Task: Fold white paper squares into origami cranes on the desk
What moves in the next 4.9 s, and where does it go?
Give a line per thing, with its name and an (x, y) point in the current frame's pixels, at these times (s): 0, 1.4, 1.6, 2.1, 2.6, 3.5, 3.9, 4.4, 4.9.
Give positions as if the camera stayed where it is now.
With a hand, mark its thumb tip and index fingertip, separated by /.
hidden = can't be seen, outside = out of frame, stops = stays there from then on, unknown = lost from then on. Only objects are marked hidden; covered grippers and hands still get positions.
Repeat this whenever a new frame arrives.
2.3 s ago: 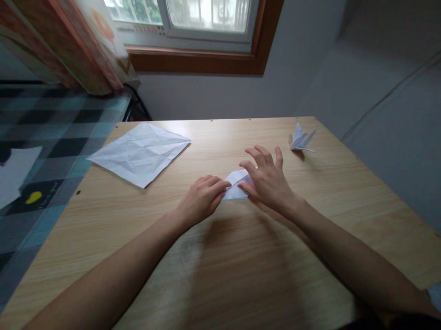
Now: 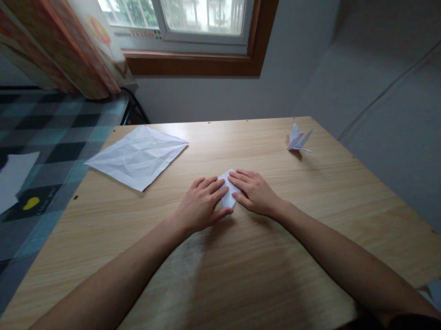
left hand: (232, 211)/(229, 191) (230, 209)/(229, 187) (217, 189)/(221, 183) (216, 189)/(214, 192) (216, 184)/(213, 173) (220, 193)/(219, 194) (219, 192)/(216, 182) (211, 192)/(217, 195) (226, 202)/(219, 191)
right hand: (233, 193)/(227, 179) (244, 182)/(240, 186) (240, 185)/(245, 191) (234, 191)/(234, 185) (233, 186)/(231, 169) (241, 187)/(234, 191) (236, 188)/(234, 181) (244, 188)/(238, 194) (236, 204)/(220, 188)

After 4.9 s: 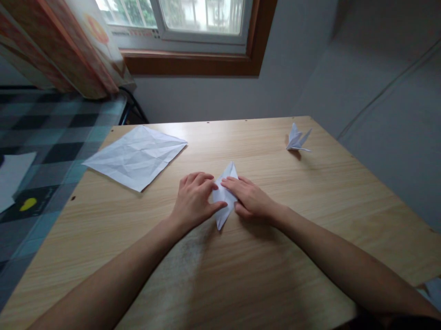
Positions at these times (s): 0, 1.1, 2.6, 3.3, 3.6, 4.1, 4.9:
left hand: (225, 202)/(218, 191) (223, 199)/(223, 190) (224, 201)/(228, 197) stops
right hand: (235, 204)/(218, 188) (231, 208)/(231, 177) (239, 195)/(241, 202) (237, 188)/(227, 183) (234, 192)/(226, 189) (233, 196)/(234, 189) (233, 194)/(230, 191)

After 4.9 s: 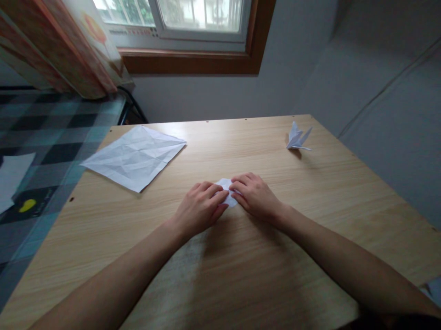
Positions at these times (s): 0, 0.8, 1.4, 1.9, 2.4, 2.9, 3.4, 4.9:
partly folded white origami paper: (229, 192) (231, 191) (228, 191) (228, 196) (229, 206) (231, 199) (230, 193) (231, 191)
left hand: (227, 204)/(227, 198) (229, 211)/(228, 198) (223, 199)/(227, 195) (224, 200)/(224, 197) (222, 193)/(217, 197) (223, 202)/(226, 197) stops
right hand: (233, 194)/(230, 191) (239, 203)/(239, 204) (233, 196)/(227, 195) (234, 196)/(238, 200) (233, 206)/(238, 208) (234, 196)/(236, 190) (231, 213)/(235, 202) (238, 189)/(230, 181)

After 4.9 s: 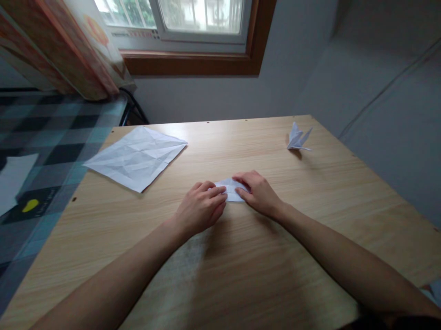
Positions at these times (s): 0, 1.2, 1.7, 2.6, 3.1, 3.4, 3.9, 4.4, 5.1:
partly folded white origami paper: (231, 191) (230, 193) (226, 183) (221, 182) (216, 178) (214, 177) (221, 187) (222, 196) (222, 191)
left hand: (225, 202)/(228, 200) (225, 199)/(227, 197) (219, 185)/(209, 172) (221, 186)/(209, 185) (218, 187)/(224, 191) (220, 187)/(225, 189) (225, 191)/(227, 194) (223, 189)/(217, 193) (215, 196)/(219, 184)
right hand: (238, 189)/(231, 181) (234, 191)/(229, 184) (228, 182)/(231, 180) (224, 187)/(227, 186) (223, 193)/(219, 189) (226, 193)/(218, 189) (224, 186)/(229, 174) (222, 187)/(227, 189) (232, 191)/(227, 186)

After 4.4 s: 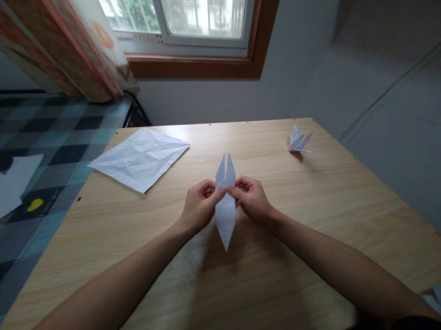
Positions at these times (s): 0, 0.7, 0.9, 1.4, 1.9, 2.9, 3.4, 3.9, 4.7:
partly folded white origami paper: (225, 197) (226, 193) (227, 193) (227, 193) (226, 191) (221, 196) (226, 176) (222, 192) (217, 196)
left hand: (227, 190)/(220, 194) (219, 197)/(222, 185) (219, 198)/(223, 185) (225, 190)/(217, 190) (225, 188)/(223, 189) (219, 185)/(205, 174) (227, 192)/(217, 186) (224, 188)/(221, 188) (208, 177)/(207, 183)
right hand: (225, 189)/(231, 190) (235, 193)/(230, 187) (235, 194)/(230, 187) (229, 189)/(237, 183) (227, 194)/(233, 185) (225, 201)/(224, 194) (227, 192)/(236, 190) (224, 198)/(227, 198) (222, 204)/(226, 206)

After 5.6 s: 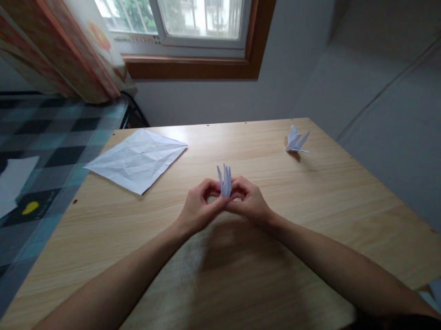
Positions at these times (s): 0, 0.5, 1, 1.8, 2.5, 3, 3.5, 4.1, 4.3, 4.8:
partly folded white origami paper: (225, 183) (228, 181) (225, 180) (224, 200) (223, 202) (223, 201) (223, 200) (223, 198) (229, 187) (227, 196)
left hand: (229, 199)/(225, 191) (223, 191)/(224, 191) (225, 193)/(218, 177) (225, 192)/(223, 204) (226, 194)/(219, 208) (224, 193)/(220, 206) (225, 193)/(220, 205) (228, 197)/(225, 196) (220, 191)/(211, 188) (238, 229)/(228, 210)
right hand: (220, 207)/(229, 198) (222, 198)/(226, 190) (225, 193)/(234, 182) (233, 193)/(235, 179) (234, 195)/(235, 190) (235, 196)/(235, 199) (231, 193)/(233, 192) (229, 190)/(234, 194) (237, 182)/(243, 190) (223, 215)/(232, 207)

